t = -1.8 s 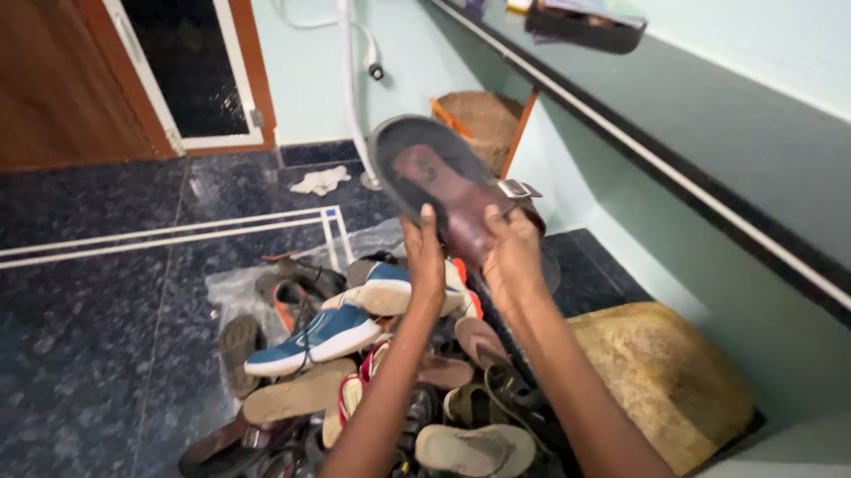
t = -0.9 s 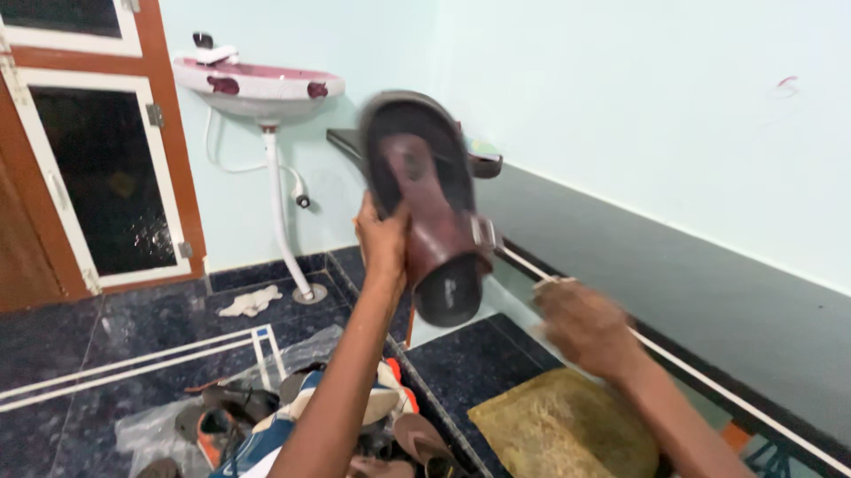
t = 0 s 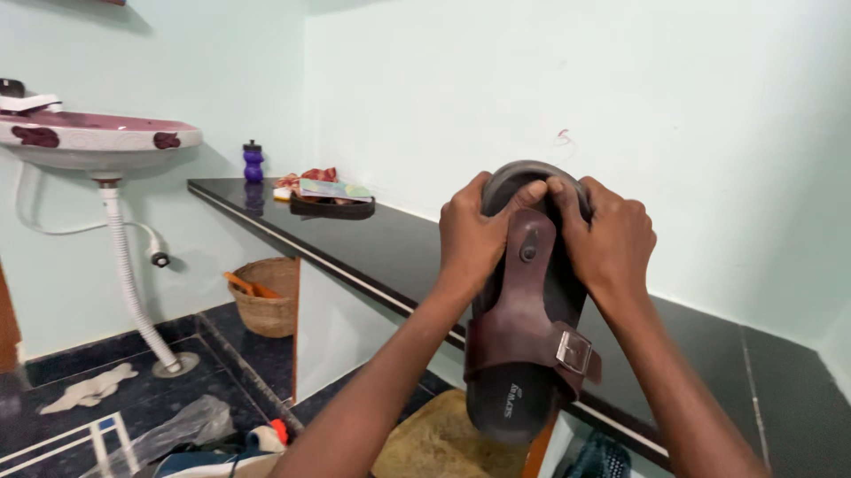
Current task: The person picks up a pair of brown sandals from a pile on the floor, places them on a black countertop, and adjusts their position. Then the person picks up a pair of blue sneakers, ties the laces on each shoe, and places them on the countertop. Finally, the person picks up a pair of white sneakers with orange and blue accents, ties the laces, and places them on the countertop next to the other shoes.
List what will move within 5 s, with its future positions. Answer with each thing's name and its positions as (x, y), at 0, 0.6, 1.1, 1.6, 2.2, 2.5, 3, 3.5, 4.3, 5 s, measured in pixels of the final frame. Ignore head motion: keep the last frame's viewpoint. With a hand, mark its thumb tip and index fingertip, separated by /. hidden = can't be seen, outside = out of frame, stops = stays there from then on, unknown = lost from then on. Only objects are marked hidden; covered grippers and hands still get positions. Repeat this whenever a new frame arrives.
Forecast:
brown buckled sandal: (527, 303) (619, 253) (785, 239) (841, 277) (840, 273) (833, 270) (826, 267) (840, 272) (830, 268) (830, 268)
left hand: (540, 188)/(510, 210) (568, 135)/(564, 169) (743, 261)/(702, 241) (801, 347)/(767, 343) (760, 326)/(733, 313) (744, 328)/(734, 309) (777, 350)/(742, 310) (787, 374)/(779, 331) (720, 350)/(730, 316) (508, 292)/(502, 269)
right hand: (554, 188)/(577, 224) (691, 294)/(666, 270) (759, 309)/(791, 288) (826, 335)/(850, 322) (791, 336)/outside (788, 349)/(837, 326) (781, 345)/(800, 327) (793, 350)/(819, 333) (749, 334)/(763, 317) (548, 336)/(553, 321)

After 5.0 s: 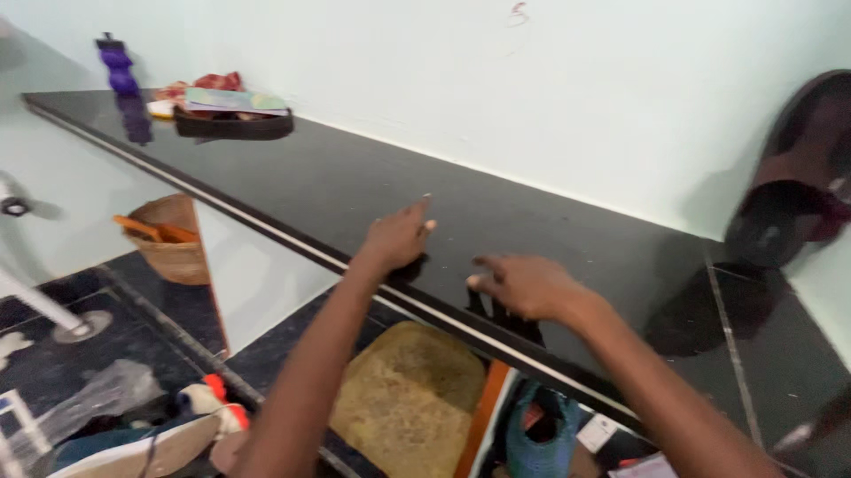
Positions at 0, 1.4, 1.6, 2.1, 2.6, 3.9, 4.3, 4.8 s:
left hand: (431, 225)/(423, 196) outside/(80, 465) outside outside outside outside outside outside
right hand: (477, 282)/(484, 259) (319, 377)/(307, 333) (290, 411)/(284, 375) outside outside outside outside outside

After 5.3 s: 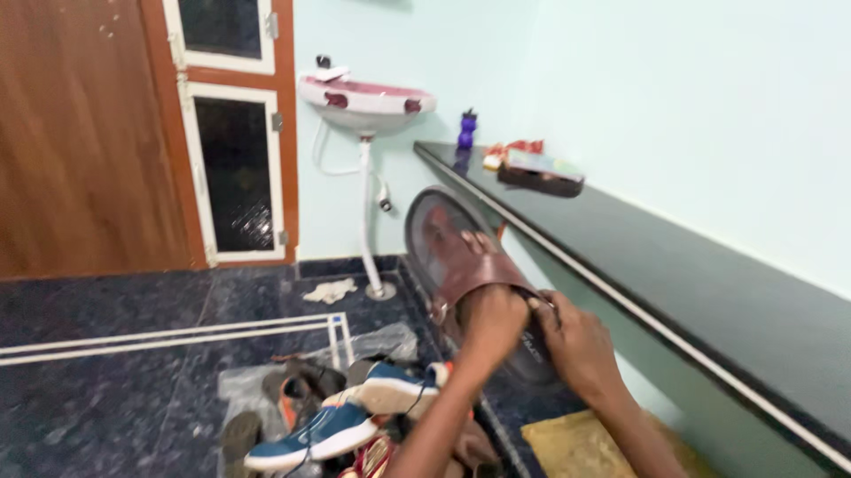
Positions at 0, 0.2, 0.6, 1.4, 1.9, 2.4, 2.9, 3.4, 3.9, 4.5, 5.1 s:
brown buckled sandal: (476, 276) (581, 236) (679, 284) (763, 306) (829, 349) outside outside outside outside outside outside
left hand: (522, 293)/(514, 265) (606, 324)/(611, 289) (599, 344)/(609, 298) (553, 274)/(592, 253) (580, 270)/(662, 274) outside outside outside outside outside outside
right hand: (539, 306)/(543, 298) (640, 270)/(634, 280) (747, 305)/(749, 293) (804, 347)/(816, 300) outside outside outside outside outside outside outside

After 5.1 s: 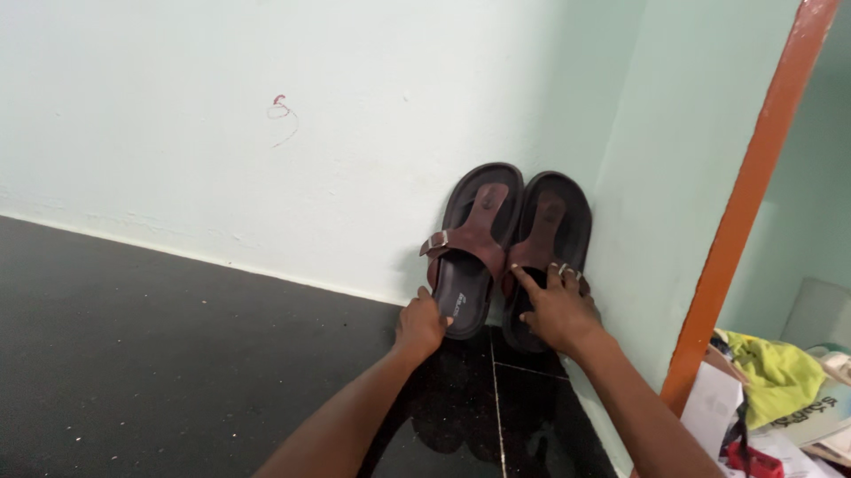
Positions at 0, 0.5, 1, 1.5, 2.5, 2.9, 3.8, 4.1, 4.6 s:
left hand: (449, 319)/(423, 296) (437, 313)/(420, 308) (440, 310)/(424, 301) (437, 317)/(412, 288) (214, 302)/(232, 292) outside outside outside outside
right hand: (524, 319)/(516, 264) (527, 320)/(515, 264) (523, 322)/(515, 257) (529, 312)/(525, 250) (440, 326)/(433, 309) (170, 399)/(172, 378) outside outside outside

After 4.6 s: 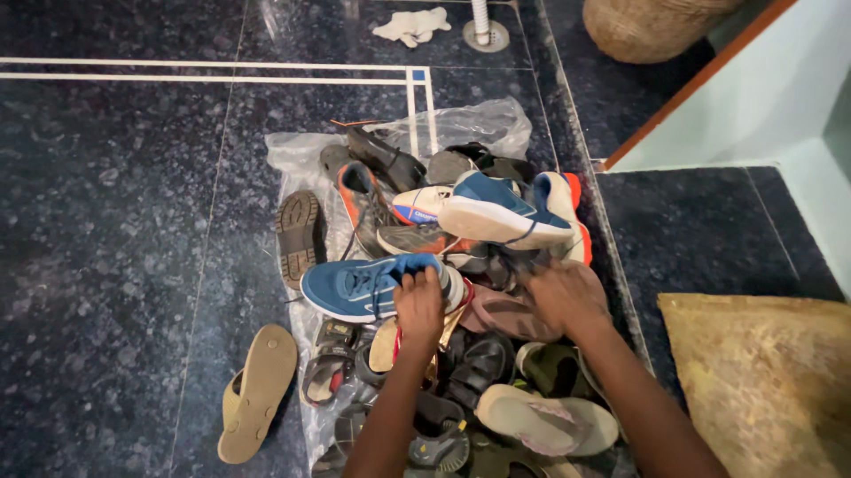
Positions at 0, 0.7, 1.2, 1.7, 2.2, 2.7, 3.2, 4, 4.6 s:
blue sneaker with white sole: (505, 212) (497, 203) (502, 230) (520, 264) outside hidden hidden hidden hidden
blue sneaker with white sole: (379, 288) (373, 282) (373, 283) (373, 297) (379, 333) (379, 333) hidden hidden hidden
left hand: (439, 291)/(429, 277) (446, 301)/(420, 294) (444, 300)/(418, 295) (421, 307)/(413, 292) (698, 338)/(671, 237) unknown
right hand: (528, 297)/(528, 285) (473, 193)/(501, 171) (474, 229)/(482, 223) (504, 274)/(506, 270) outside unknown

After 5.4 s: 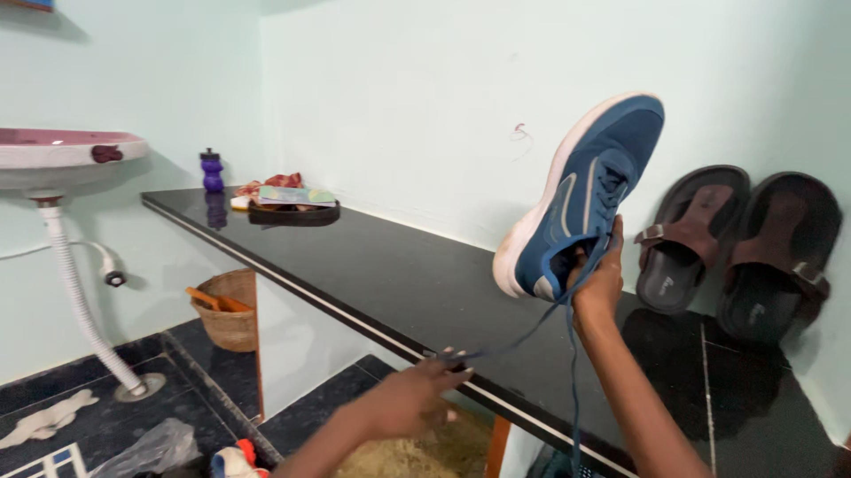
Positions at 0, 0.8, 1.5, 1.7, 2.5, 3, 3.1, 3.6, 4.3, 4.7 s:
blue sneaker with white sole: (582, 199) (567, 220) (700, 250) (734, 252) (743, 245) (743, 240) (744, 243) (741, 243) stops
left hand: (455, 413)/(472, 369) (550, 288)/(519, 258) (660, 292)/(640, 285) (687, 293)/(671, 287) (712, 257)/(703, 247) (741, 272)/(725, 286) (737, 273)/(722, 285) (719, 285)/(734, 272) (727, 276)/(729, 271) (721, 257)/(715, 270)
right hand: (592, 251)/(607, 220) (589, 288)/(605, 235) (706, 297)/(733, 255) (745, 311)/(766, 267) (728, 299)/(740, 311) (719, 303)/(716, 296) (713, 314)/(726, 297) (761, 320)/(765, 316) (755, 287)/(734, 262) (740, 274)/(744, 249)

